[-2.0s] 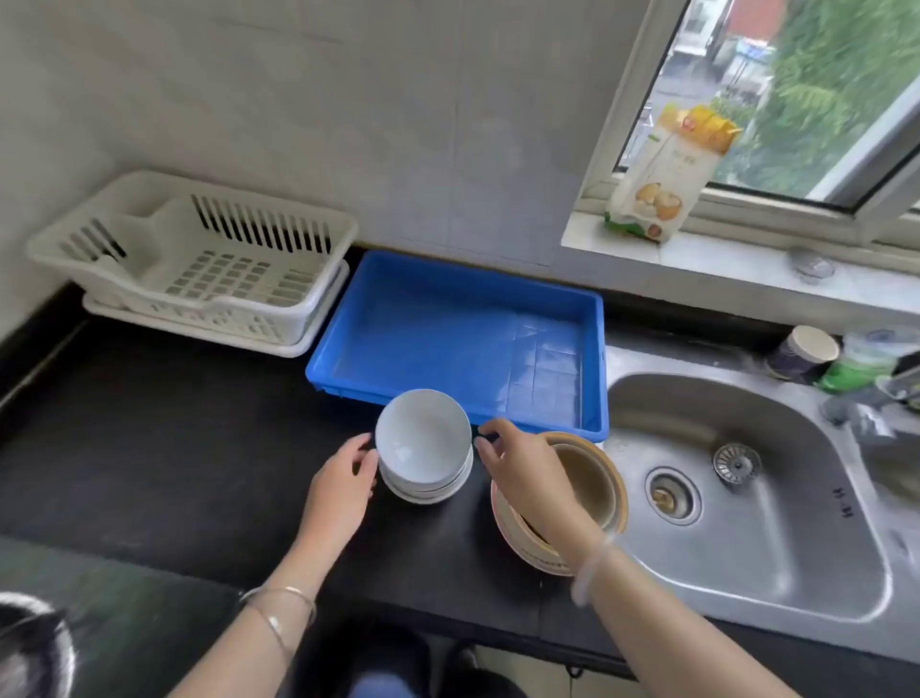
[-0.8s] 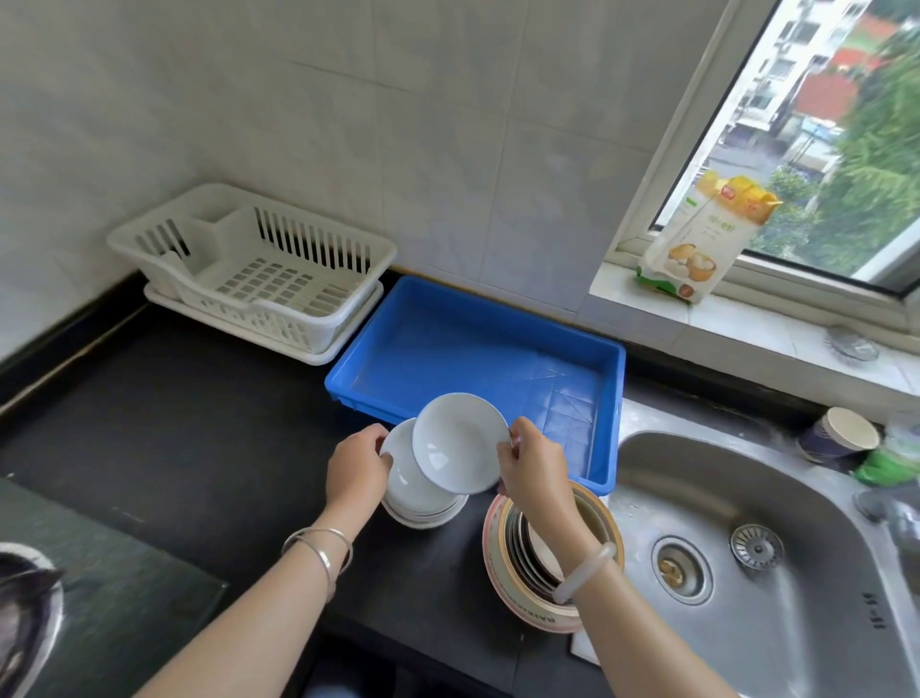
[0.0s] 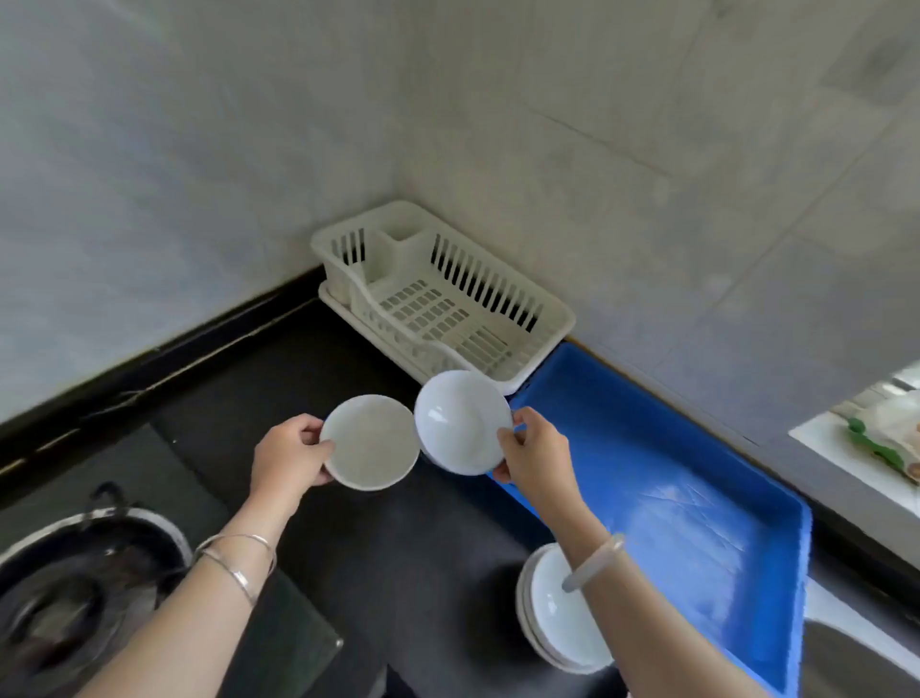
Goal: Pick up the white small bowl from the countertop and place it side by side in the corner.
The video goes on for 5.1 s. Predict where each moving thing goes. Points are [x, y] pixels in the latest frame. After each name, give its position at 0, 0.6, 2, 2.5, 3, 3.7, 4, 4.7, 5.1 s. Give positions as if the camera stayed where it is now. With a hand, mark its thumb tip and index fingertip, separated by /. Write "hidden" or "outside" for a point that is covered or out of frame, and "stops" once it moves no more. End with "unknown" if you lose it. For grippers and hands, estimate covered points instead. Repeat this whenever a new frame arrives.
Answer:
small white bowl: [463, 422] [328, 359] [291, 317] stops
small white bowl: [369, 442] [243, 384] [229, 356] stops
small white bowl: [575, 604] [575, 604] [575, 604] [575, 604] [575, 604] [565, 596] [570, 597] [633, 595] [638, 571]
small white bowl: hidden hidden hidden hidden hidden hidden [567, 613] [576, 603] [568, 565]
left hand: [327, 443]/[331, 428] [215, 403]/[204, 394] [217, 374]/[203, 375] [216, 378]/[203, 377] [356, 428]/[365, 420] [537, 565]/[543, 538] [534, 565]/[537, 542] [548, 555]/[552, 561] [526, 533]/[533, 536]
right hand: [511, 431]/[503, 429] [361, 371]/[358, 363] [306, 332]/[318, 331] [306, 327]/[316, 331] [415, 380]/[400, 384] [620, 594]/[623, 599] [626, 575]/[628, 585] [686, 588]/[698, 606] [691, 567]/[686, 576]

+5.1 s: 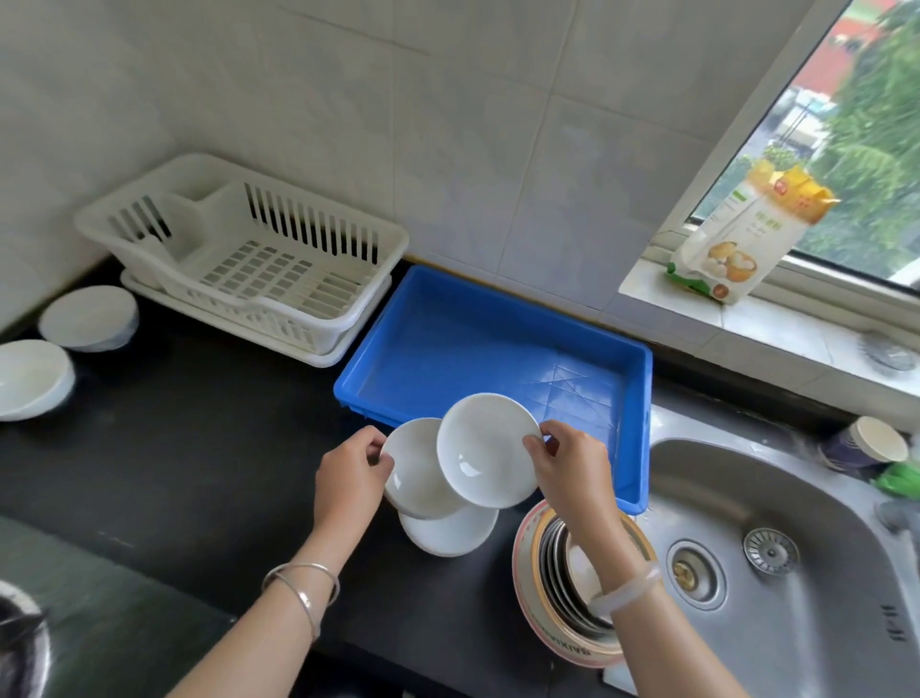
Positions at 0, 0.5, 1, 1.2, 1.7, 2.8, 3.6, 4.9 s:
small white bowl: [490, 450] [344, 411] [216, 386] [192, 372] [182, 364] [158, 349] stops
small white bowl: [427, 468] [254, 442] [118, 442] [90, 433] [85, 421] stops
small white bowl: [448, 515] [448, 515] [448, 515] [448, 515] [448, 515] [448, 515] [448, 515] [478, 465]
left hand: [386, 454]/[392, 454] [202, 452]/[204, 444] [66, 472]/[61, 460] [44, 466]/[35, 458] [47, 451]/[34, 447] [55, 452]/[49, 449] [313, 456]/[322, 445] [403, 499]/[404, 477]
right hand: [531, 430]/[532, 440] [390, 395]/[393, 410] [260, 373]/[261, 378] [238, 368]/[234, 369] [217, 366]/[218, 360] [173, 361]/[196, 354] [398, 419]/[386, 426] [527, 453]/[528, 453]

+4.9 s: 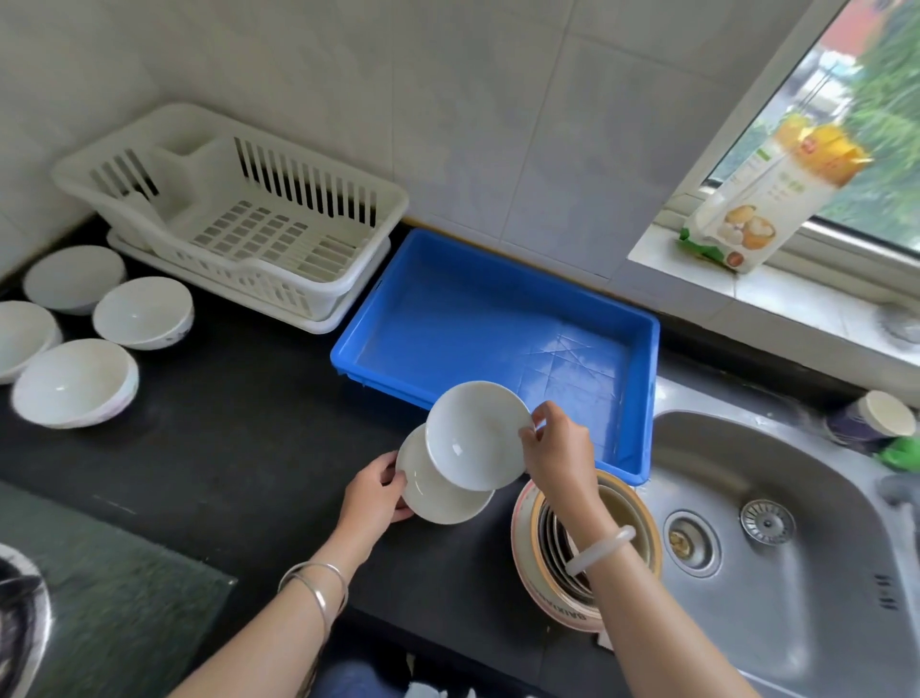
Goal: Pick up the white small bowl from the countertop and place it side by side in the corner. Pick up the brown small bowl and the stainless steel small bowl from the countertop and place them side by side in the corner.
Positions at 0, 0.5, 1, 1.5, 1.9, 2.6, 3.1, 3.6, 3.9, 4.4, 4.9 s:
small white bowl: [479, 435] [406, 413] [273, 376] [247, 364] [244, 359] [223, 349] stops
larger white bowl: [444, 474] [339, 442] [178, 438] [165, 440] [162, 433] [161, 433] [152, 429] stops
small brown bowl: [601, 537] [601, 537] [601, 537] [601, 537] [601, 537] [601, 537] [601, 537] [601, 537] [603, 536] [617, 539] [646, 529]
left hand: [402, 467]/[403, 445] [289, 453]/[284, 431] [120, 476]/[112, 463] [107, 479]/[100, 463] [105, 474]/[99, 461] [107, 476]/[101, 465] [211, 477]/[209, 464] [550, 491]/[552, 483] [572, 505]/[569, 485] [571, 500]/[572, 503] [571, 491]/[568, 504]
right hand: [529, 423]/[529, 423] [451, 405]/[447, 398] [306, 363]/[304, 349] [278, 364]/[277, 347] [270, 370]/[284, 352] [252, 361]/[265, 352] [341, 382]/[328, 386] [621, 479]/[614, 484] [637, 528]/[641, 527] [659, 521]/[669, 532] [682, 533]/[674, 522]

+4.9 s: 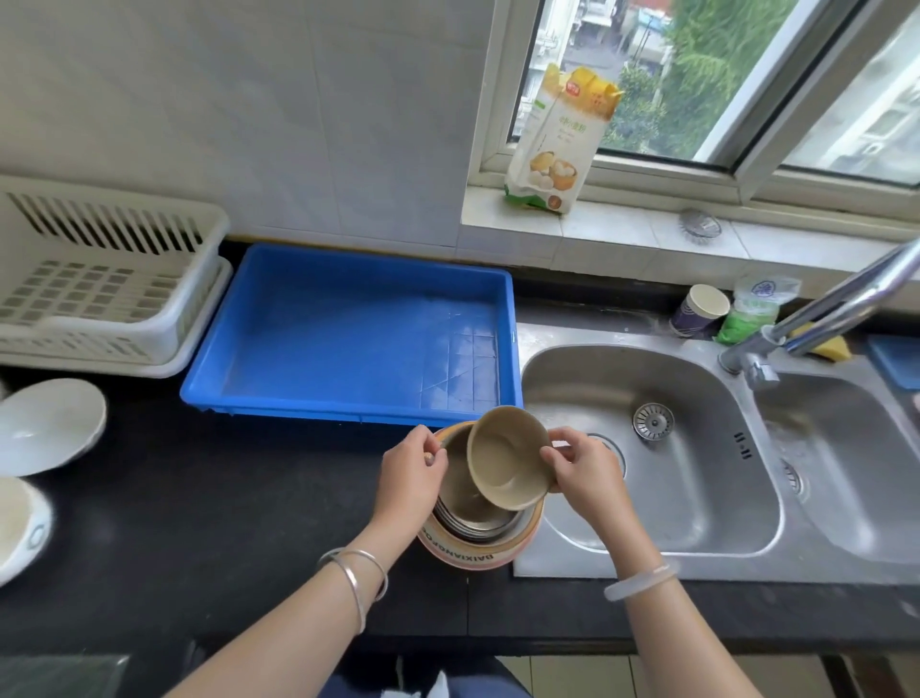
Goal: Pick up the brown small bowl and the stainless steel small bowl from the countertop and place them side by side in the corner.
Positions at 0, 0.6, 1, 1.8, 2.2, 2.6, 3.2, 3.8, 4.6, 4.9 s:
small brown bowl: [510, 458] [399, 423] [234, 452] [137, 457] stops
small brown bowl: [476, 482] [337, 452] [165, 539] [104, 560] [105, 560] [101, 560] [81, 566] stops
stainless steel bowl: hidden [461, 466] [461, 466] [461, 466] [461, 466] [461, 466] [461, 466] [478, 484] [518, 466] [521, 458]
left hand: [440, 447]/[438, 459] [282, 451]/[282, 463] [90, 574]/[92, 582] [32, 609]/[36, 608] [29, 610]/[29, 603] [26, 614]/[27, 606] [249, 490]/[256, 477] [437, 471]/[439, 446] [447, 458]/[446, 446] [447, 446]/[448, 451]
right hand: [545, 451]/[537, 443] [440, 415]/[431, 411] [281, 437]/[273, 433] [179, 449]/[185, 435] [175, 449]/[183, 436] [179, 448]/[186, 441] [357, 409]/[349, 420] [510, 455]/[511, 452] [550, 451]/[559, 452] [552, 445]/[555, 443]

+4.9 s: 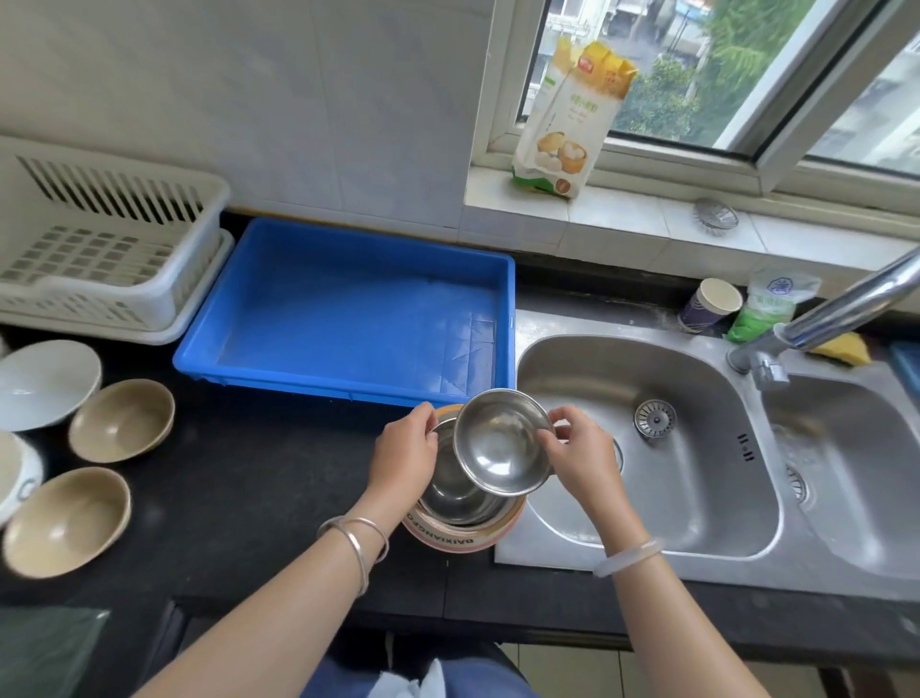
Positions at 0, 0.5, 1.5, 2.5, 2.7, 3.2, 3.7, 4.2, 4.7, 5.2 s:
stainless steel bowl: [505, 442] [430, 403] [222, 444] [210, 440] stops
stainless steel bowl: [463, 475] [380, 429] [186, 543] [179, 545] [173, 546] [166, 548] stops
stainless steel bowl: hidden [459, 466] [459, 466] [459, 466] [459, 466] [459, 466] [459, 466] [476, 465] [491, 457] [504, 450]
left hand: [431, 426]/[432, 431] [333, 409]/[331, 414] [117, 567]/[120, 565] [100, 568]/[100, 555] [102, 567]/[96, 552] [321, 449]/[324, 436] [419, 451]/[423, 429] [422, 456]/[422, 439] [417, 457]/[423, 437] [423, 436]/[428, 434]
right hand: [540, 432]/[542, 430] [471, 390]/[469, 381] [266, 427]/[268, 421] [255, 429]/[261, 420] [259, 426]/[267, 416] [425, 420]/[420, 423] [488, 464]/[516, 450] [518, 450]/[520, 446] [535, 452]/[540, 476] [545, 448]/[543, 466]

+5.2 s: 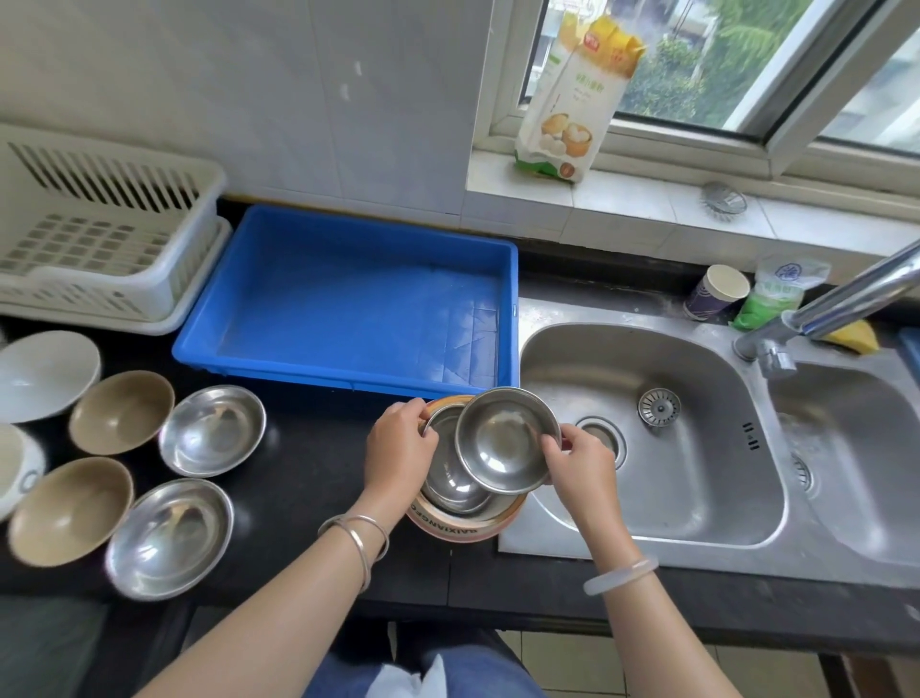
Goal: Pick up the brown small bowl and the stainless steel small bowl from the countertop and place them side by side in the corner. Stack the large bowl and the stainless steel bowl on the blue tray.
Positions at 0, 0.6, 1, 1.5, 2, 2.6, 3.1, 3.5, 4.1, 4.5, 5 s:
stainless steel bowl: [507, 440] [471, 396] [341, 417] [317, 430] [313, 431] stops
stainless steel bowl: [463, 462] [412, 436] [309, 510] [291, 537] [287, 540] [289, 538] [282, 531] stops
large orange-rimmed bowl: [464, 465] [464, 465] [464, 465] [464, 465] [464, 465] [464, 465] [464, 465] [448, 461] [431, 452] [516, 448] [578, 525]
left hand: [426, 426]/[430, 424] [364, 413]/[372, 410] [249, 500]/[252, 485] [229, 533]/[236, 522] [220, 527]/[233, 504] [229, 513]/[243, 487] [391, 444]/[391, 440] [390, 441]/[391, 450] [375, 421]/[382, 429] [459, 406]/[459, 418] [532, 476]/[529, 479]
right hand: [549, 438]/[547, 456] [507, 397]/[499, 408] [377, 402]/[381, 412] [357, 415]/[359, 421] [351, 421]/[345, 426] [347, 408]/[350, 400] [515, 443]/[515, 417] [509, 452]/[506, 456] [494, 455]/[488, 460] [585, 468]/[579, 477] [639, 554]/[628, 556]

